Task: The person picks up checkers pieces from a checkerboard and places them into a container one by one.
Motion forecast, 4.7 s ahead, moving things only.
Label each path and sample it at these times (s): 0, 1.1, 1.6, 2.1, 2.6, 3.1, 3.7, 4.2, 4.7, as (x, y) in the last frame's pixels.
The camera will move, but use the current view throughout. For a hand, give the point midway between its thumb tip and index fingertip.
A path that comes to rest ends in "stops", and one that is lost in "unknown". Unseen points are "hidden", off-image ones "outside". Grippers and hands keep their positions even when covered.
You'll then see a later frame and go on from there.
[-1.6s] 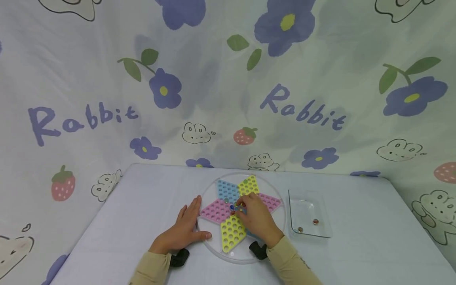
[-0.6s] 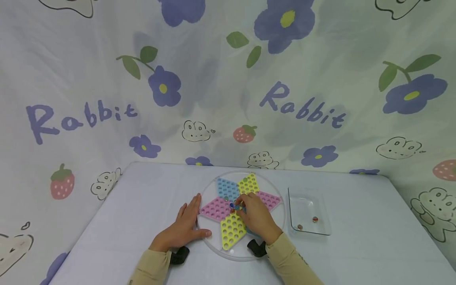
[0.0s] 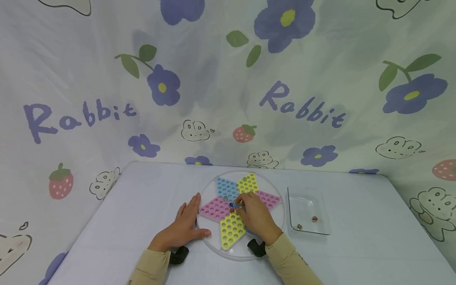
light blue marble: (237, 207) (244, 201) (253, 196) (262, 192) (272, 188) (282, 189) (292, 197) (296, 204) (297, 209)
right hand: (229, 209) (236, 204) (246, 199) (255, 194) (266, 190) (275, 190) (286, 198) (289, 205) (289, 211)

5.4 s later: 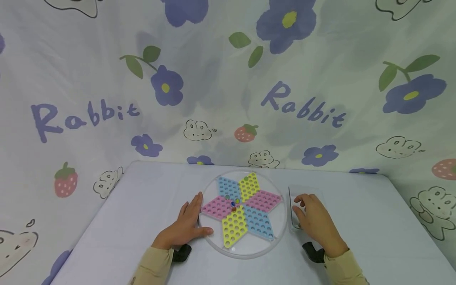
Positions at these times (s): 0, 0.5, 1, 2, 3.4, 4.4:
right hand: (288, 207) (275, 202) (263, 199) (244, 197) (228, 201) (229, 203)

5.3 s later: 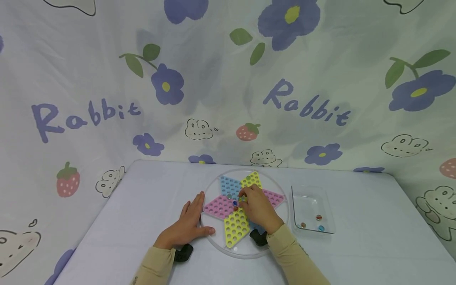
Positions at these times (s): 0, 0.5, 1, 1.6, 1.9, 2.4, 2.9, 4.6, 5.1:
yellow-green marble: (241, 199) (243, 198) (247, 200) (254, 200) (258, 199) (265, 199) (272, 201) (298, 207) (300, 211)
right hand: (232, 202) (235, 201) (239, 202) (246, 202) (250, 202) (257, 202) (264, 203) (289, 210) (293, 214)

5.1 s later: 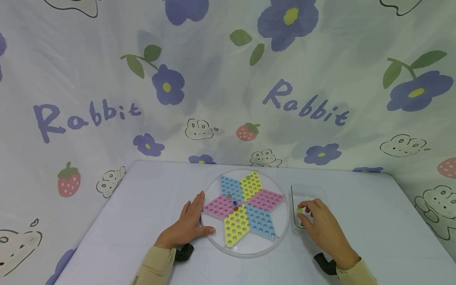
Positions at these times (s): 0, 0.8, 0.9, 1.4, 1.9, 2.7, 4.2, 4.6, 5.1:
yellow-green marble: (300, 211) (298, 223) stops
right hand: (292, 213) (290, 213) (288, 211) (275, 208) (265, 206) (248, 206) (229, 210) stops

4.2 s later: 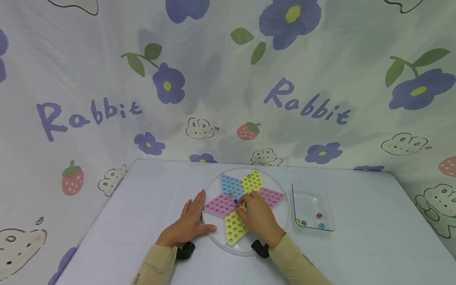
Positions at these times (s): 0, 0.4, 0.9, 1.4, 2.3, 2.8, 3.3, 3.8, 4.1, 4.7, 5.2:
red marble: (237, 207) (237, 207) (237, 208) (238, 208) (245, 206) (252, 205) (266, 207) (275, 208) (282, 210) (292, 212) (297, 214)
right hand: (230, 209) (229, 210) (229, 212) (231, 212) (238, 210) (245, 208) (258, 208) (267, 210) (274, 211) (283, 213) (289, 215)

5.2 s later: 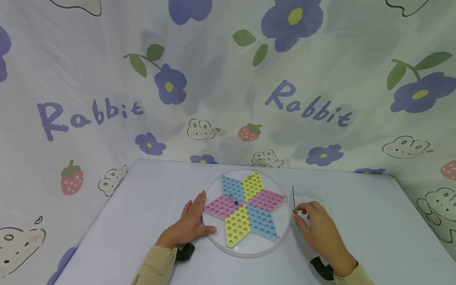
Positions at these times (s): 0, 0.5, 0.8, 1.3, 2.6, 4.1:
red marble: (296, 212) (299, 216) (300, 217) (307, 210) stops
right hand: (288, 216) (292, 218) (293, 219) (293, 216) (260, 202) (233, 200)

